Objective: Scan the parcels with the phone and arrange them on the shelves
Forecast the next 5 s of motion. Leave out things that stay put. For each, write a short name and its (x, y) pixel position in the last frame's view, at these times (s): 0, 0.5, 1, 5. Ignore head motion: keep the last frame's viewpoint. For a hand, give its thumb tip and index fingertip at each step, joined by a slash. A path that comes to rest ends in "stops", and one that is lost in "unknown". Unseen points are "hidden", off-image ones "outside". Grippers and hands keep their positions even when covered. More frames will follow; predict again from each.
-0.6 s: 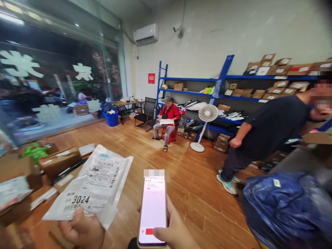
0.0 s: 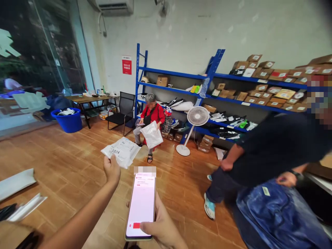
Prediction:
smartphone: (142, 205) (149, 136) (150, 128) hidden
white plastic mailer labeled 3024: (121, 151) (137, 125) (142, 117) hidden
left hand: (114, 155)/(114, 154) (134, 123)/(135, 124) (141, 117)/(142, 118) unknown
right hand: (139, 231)/(143, 188) (149, 136)/(150, 134) (155, 122)/(152, 126) unknown

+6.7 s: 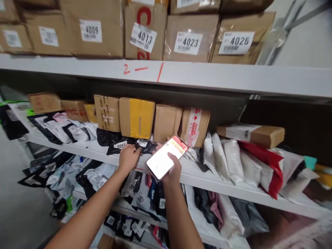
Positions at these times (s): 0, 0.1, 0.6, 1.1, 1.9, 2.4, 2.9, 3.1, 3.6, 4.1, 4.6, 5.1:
smartphone: (167, 158) (167, 159) (171, 150) (174, 146) (194, 157) (194, 158) (196, 162) (191, 159) (192, 159) (179, 150) (179, 146) (181, 146)
left hand: (139, 147)/(139, 155) (138, 147)/(138, 154) (147, 148)/(155, 141) (143, 141)/(146, 140) (160, 145)/(165, 144) (164, 144)/(167, 143) (164, 144)/(167, 141) (165, 145)/(171, 142) (161, 144)/(164, 143) unknown
right hand: (167, 153)/(169, 140) (168, 153)/(170, 139) (171, 146)/(171, 132) (176, 143)/(172, 131) (190, 156)/(189, 140) (191, 155)/(192, 143) (189, 159)/(190, 149) (189, 155)/(191, 147) (192, 155)/(194, 146) (178, 148)/(182, 134) (174, 144)/(179, 134) (177, 143)/(182, 130)

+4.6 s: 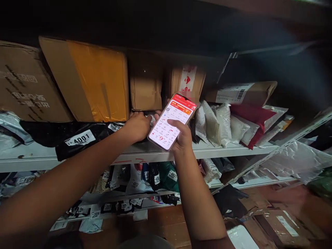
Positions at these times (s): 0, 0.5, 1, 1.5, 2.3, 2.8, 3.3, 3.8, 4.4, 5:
smartphone: (172, 122) (174, 122) (177, 121) (177, 121) (177, 122) (180, 120) (180, 118) (181, 117) (181, 119) (179, 122)
left hand: (149, 124)/(147, 121) (146, 135)/(144, 120) (147, 129)/(141, 126) (149, 131)/(141, 125) (152, 128)/(147, 124) (151, 124)/(146, 116) (151, 130)/(145, 121) (151, 127)/(146, 119) (149, 131)/(143, 123) (133, 127)/(134, 125)
right hand: (167, 122)/(168, 107) (171, 120)/(171, 101) (175, 118)/(172, 101) (175, 118)/(173, 104) (176, 119)/(173, 101) (181, 119)/(179, 100) (182, 118)/(181, 100) (182, 118)/(183, 103) (182, 118)/(182, 99) (182, 118)/(176, 100)

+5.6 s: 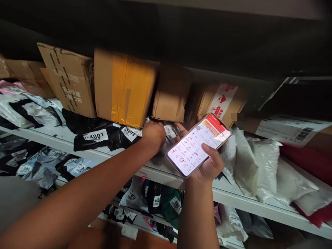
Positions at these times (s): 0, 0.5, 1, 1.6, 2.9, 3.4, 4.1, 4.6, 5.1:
smartphone: (199, 146) (197, 144) (197, 145) (197, 144) (191, 150) (181, 235) (175, 246) outside outside
left hand: (161, 133)/(159, 128) (162, 133)/(159, 132) (166, 142)/(166, 126) (163, 144)/(170, 128) (169, 140)/(171, 135) unknown
right hand: (203, 144)/(202, 117) (203, 145)/(202, 122) (202, 144)/(203, 123) (201, 144)/(202, 117) (199, 145)/(198, 124) (206, 192)/(197, 190) (208, 234)/(196, 218) outside/(196, 223) outside/(191, 233)

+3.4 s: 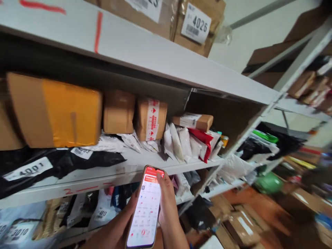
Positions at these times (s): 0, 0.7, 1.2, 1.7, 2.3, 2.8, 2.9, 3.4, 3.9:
smartphone: (146, 208) (147, 222) (147, 226) (147, 226) (147, 230) stops
right hand: (156, 173)/(153, 174) (164, 198)/(157, 194) (159, 213)/(158, 197) (152, 247)/(156, 205) outside/(154, 211) (171, 214)/(156, 219) (170, 217)/(155, 219) (163, 224)/(155, 216) (160, 224)/(154, 217)

